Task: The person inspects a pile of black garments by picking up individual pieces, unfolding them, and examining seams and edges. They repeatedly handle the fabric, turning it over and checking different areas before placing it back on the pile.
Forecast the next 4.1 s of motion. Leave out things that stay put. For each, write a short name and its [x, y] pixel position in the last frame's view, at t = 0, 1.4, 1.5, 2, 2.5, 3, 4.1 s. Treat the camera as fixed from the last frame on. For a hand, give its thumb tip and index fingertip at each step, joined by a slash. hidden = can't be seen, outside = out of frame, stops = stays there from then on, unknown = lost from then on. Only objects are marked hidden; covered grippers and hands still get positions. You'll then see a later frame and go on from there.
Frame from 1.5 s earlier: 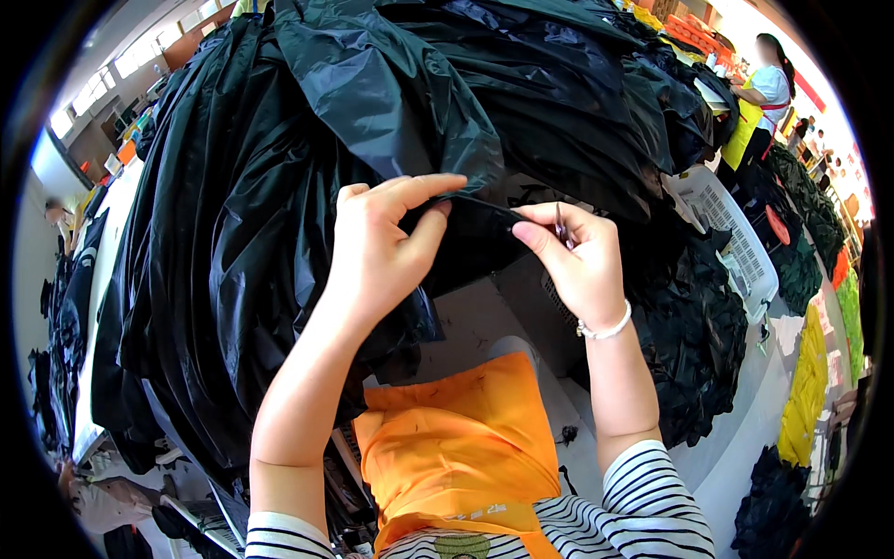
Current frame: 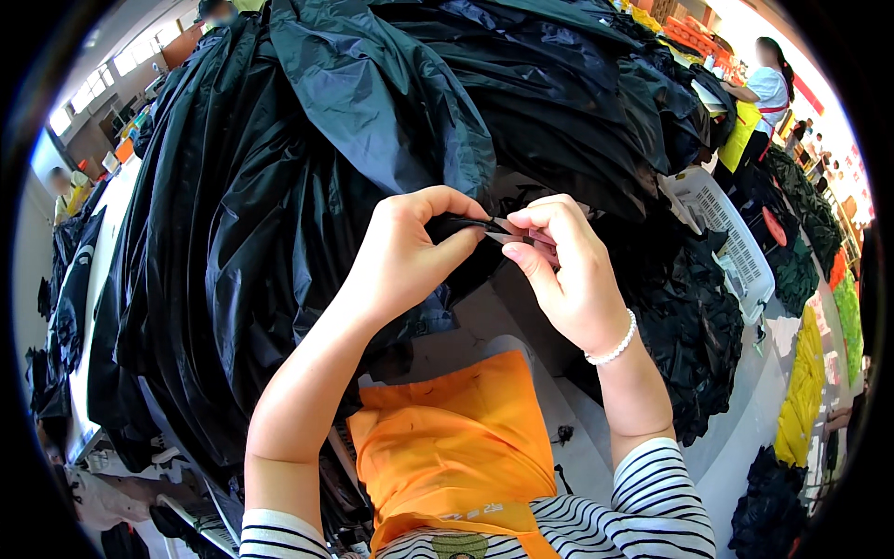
small metal thread snips: [520, 238] [552, 257] [552, 255] [532, 277] [549, 253] [521, 263] hidden
black nylon garment: [388, 112] [392, 117] [391, 117] [386, 128] [393, 128] [387, 151] [295, 174]
left hand: [472, 234]/[468, 222] [462, 250]/[467, 235] [466, 256]/[467, 240] [473, 261]/[467, 246] [478, 261]/[477, 244] [475, 260]/[478, 246] [373, 266]/[384, 234]
right hand: [507, 247]/[524, 225] [506, 252]/[517, 246] [510, 250]/[519, 248] [508, 261]/[502, 238] [506, 237]/[518, 226] [508, 274]/[527, 254] [431, 344]/[421, 323]

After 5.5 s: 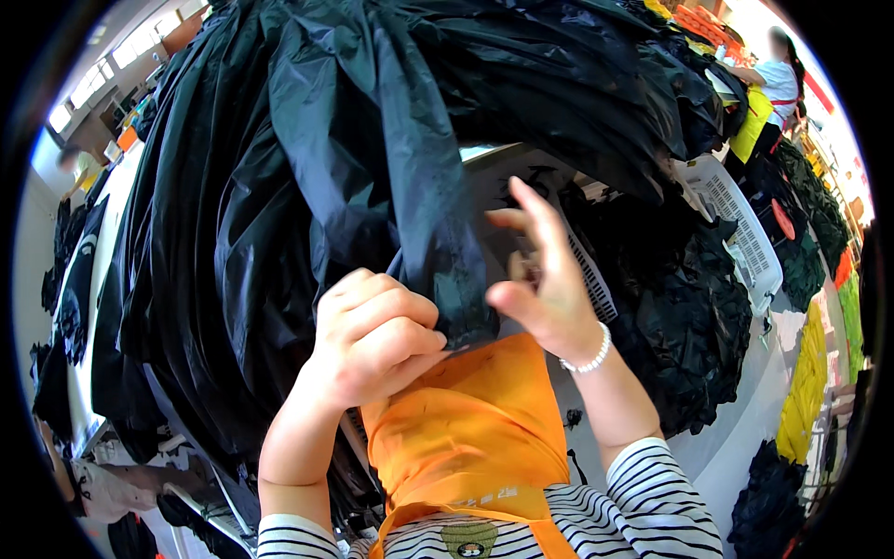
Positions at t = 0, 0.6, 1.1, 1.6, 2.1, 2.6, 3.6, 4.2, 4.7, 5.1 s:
small metal thread snips: [529, 268] hidden hidden hidden hidden hidden [624, 323] [617, 306] hidden hidden
black nylon garment: [377, 161] [379, 156] [324, 124] [324, 124] hidden hidden hidden hidden hidden hidden
black nylon garment: hidden [480, 102] [484, 97] [496, 137] [478, 206] [501, 232] [497, 233] [499, 238] [331, 209] [322, 158]
left hand: [449, 348]/[432, 340] [389, 258]/[393, 190] [398, 244]/[364, 235] [429, 281]/[410, 257] [495, 268]/[508, 276] [494, 268]/[514, 273] [519, 290]/[518, 287] [526, 294]/[538, 315] [542, 373]/[519, 346] [396, 245]/[382, 238]
right hand: [471, 297]/[497, 208] [408, 284]/[393, 275] [576, 144]/[573, 134] [609, 250]/[609, 229] [579, 350]/[595, 307] [567, 342]/[569, 313] [599, 317]/[616, 284] [591, 295]/[582, 315] [410, 368]/[403, 322] [582, 113]/[594, 101]

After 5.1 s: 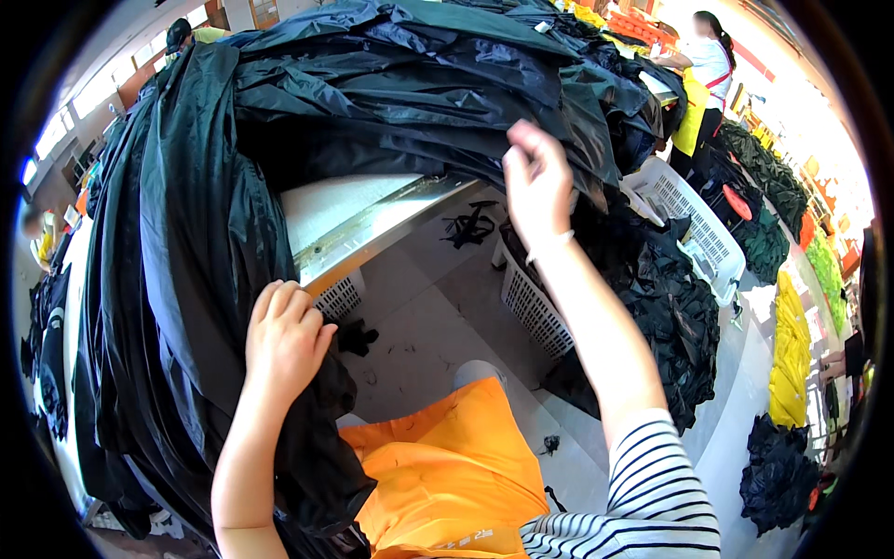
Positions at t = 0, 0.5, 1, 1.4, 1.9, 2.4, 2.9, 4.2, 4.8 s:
small metal thread snips: hidden hidden [488, 357] [487, 356] [487, 354] [487, 352] [470, 367] [447, 385] [443, 388]
black nylon garment: [426, 119] [425, 164] [383, 248] [378, 255] [383, 247] [372, 264] [351, 284] [351, 305] [356, 300]
left hand: [331, 326]/[316, 322] [369, 324]/[343, 293] [433, 366]/[400, 301] [399, 359]/[404, 341] [343, 339]/[369, 316] [358, 356]/[375, 360] [334, 367]/[372, 352] [409, 393]/[409, 383] [413, 396]/[412, 387]
right hand: [504, 159]/[517, 143] [513, 239]/[524, 229] [449, 352]/[448, 341] [457, 354]/[475, 318] [414, 353]/[440, 343] [444, 352]/[460, 345] [423, 374]/[425, 348] [437, 399]/[440, 375] [431, 391]/[437, 374]

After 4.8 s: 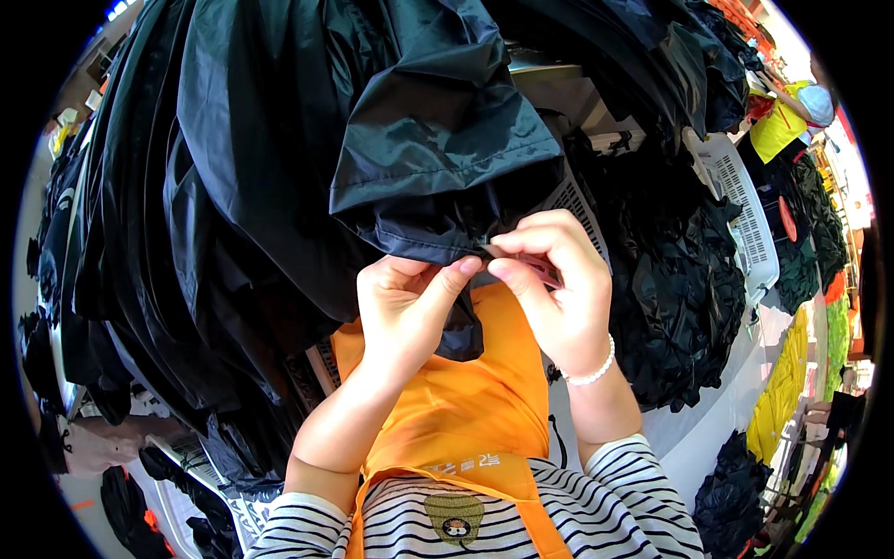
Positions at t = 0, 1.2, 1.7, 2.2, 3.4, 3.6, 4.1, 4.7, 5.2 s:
small metal thread snips: [514, 259] [695, 64] [470, 222] [584, 137] [494, 59] [474, 45] [654, 105] [711, 142] [675, 176]
black nylon garment: [433, 126] [306, 58] hidden hidden hidden hidden hidden hidden hidden
black nylon garment: hidden outside [364, 16] [362, 75] [372, 27] [360, 33] [350, 50] [371, 57] [371, 57]
black nylon garment: hidden hidden hidden hidden hidden hidden outside outside [620, 67]
left hand: [471, 263]/[472, 253] [346, 163]/[335, 161] [285, 152]/[345, 111] [278, 167]/[284, 146] [437, 172]/[355, 104] [445, 169]/[348, 96] [441, 80]/[443, 57] [361, 156]/[373, 123] [576, 263]/[575, 146]
right hand: [497, 261]/[512, 239] [667, 42]/[680, 48] [464, 190]/[443, 166] [532, 122]/[529, 146] [444, 84]/[453, 82] [404, 68]/[419, 71] [320, 269]/[317, 254] [698, 120]/[698, 121] [531, 239]/[531, 223]

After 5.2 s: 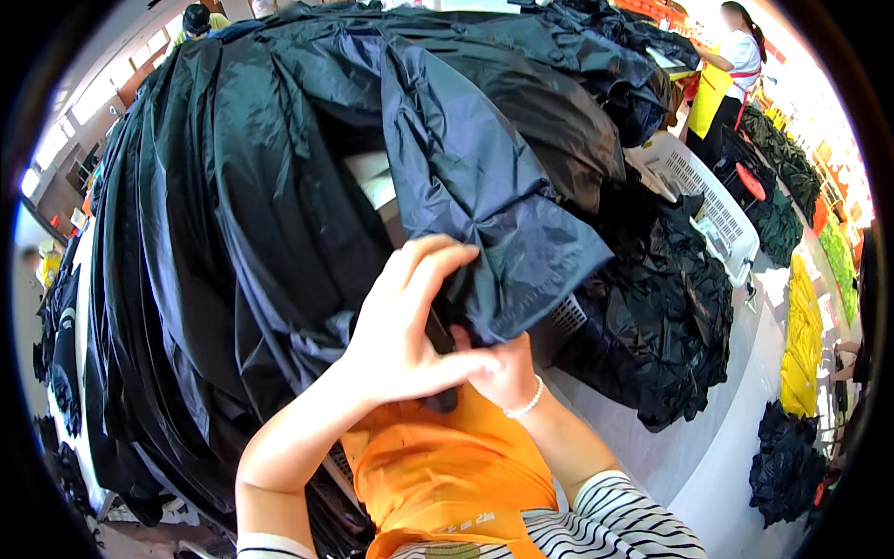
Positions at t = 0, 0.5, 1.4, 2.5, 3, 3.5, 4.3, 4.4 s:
small metal thread snips: [599, 220] [522, 323] [508, 362] [513, 345] [504, 316] [499, 315] [556, 281] [560, 281]
black nylon garment: [468, 182] [445, 192] [455, 225] [436, 241] [427, 229] [412, 175] [369, 192] [371, 193]
left hand: [491, 354]/[464, 256] [428, 279]/[429, 283] [467, 351]/[486, 335] [465, 295]/[461, 295] [476, 291]/[465, 290] [462, 297]/[450, 298] [489, 303]/[487, 212] [478, 296]/[470, 214]
right hand: [465, 334]/[461, 321] [479, 313]/[493, 324] [468, 355]/[488, 361] [505, 349]/[514, 339] [500, 318]/[514, 316] [496, 325]/[511, 315] [519, 264]/[508, 254] [517, 268]/[508, 260]

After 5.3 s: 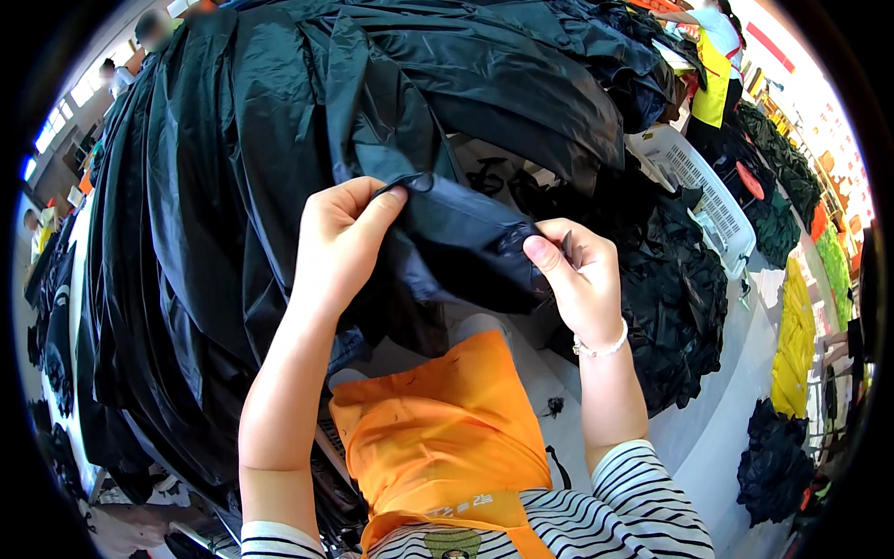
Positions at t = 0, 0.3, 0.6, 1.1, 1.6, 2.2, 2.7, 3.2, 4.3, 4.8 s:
small metal thread snips: [570, 250] [525, 249] [542, 254] [532, 261] [524, 267] [501, 268] [501, 272] [491, 276] hidden [602, 247]
black nylon garment: [405, 175] [400, 164] [392, 161] [386, 164] [390, 173] [386, 176] [387, 177] [390, 178] [292, 192] [292, 192]
black nylon garment: hidden hidden hidden hidden [516, 106] [516, 106] [516, 106] [516, 106] [516, 106] [476, 168]
left hand: [396, 194]/[400, 202] [425, 237]/[447, 198] [441, 234]/[439, 253] [477, 283]/[468, 261] [460, 266]/[457, 259] [470, 277]/[462, 268] [464, 282]/[459, 272] [468, 288]/[463, 276] [340, 302]/[318, 295] [462, 298]/[439, 278]
right hand: [522, 243]/[519, 247] [489, 248]/[477, 261] [483, 255]/[491, 217] [480, 250]/[485, 253] [509, 273]/[519, 258] [485, 274]/[495, 260] [486, 285]/[493, 265] [487, 287]/[495, 274] [461, 262]/[475, 241] [581, 236]/[594, 217]

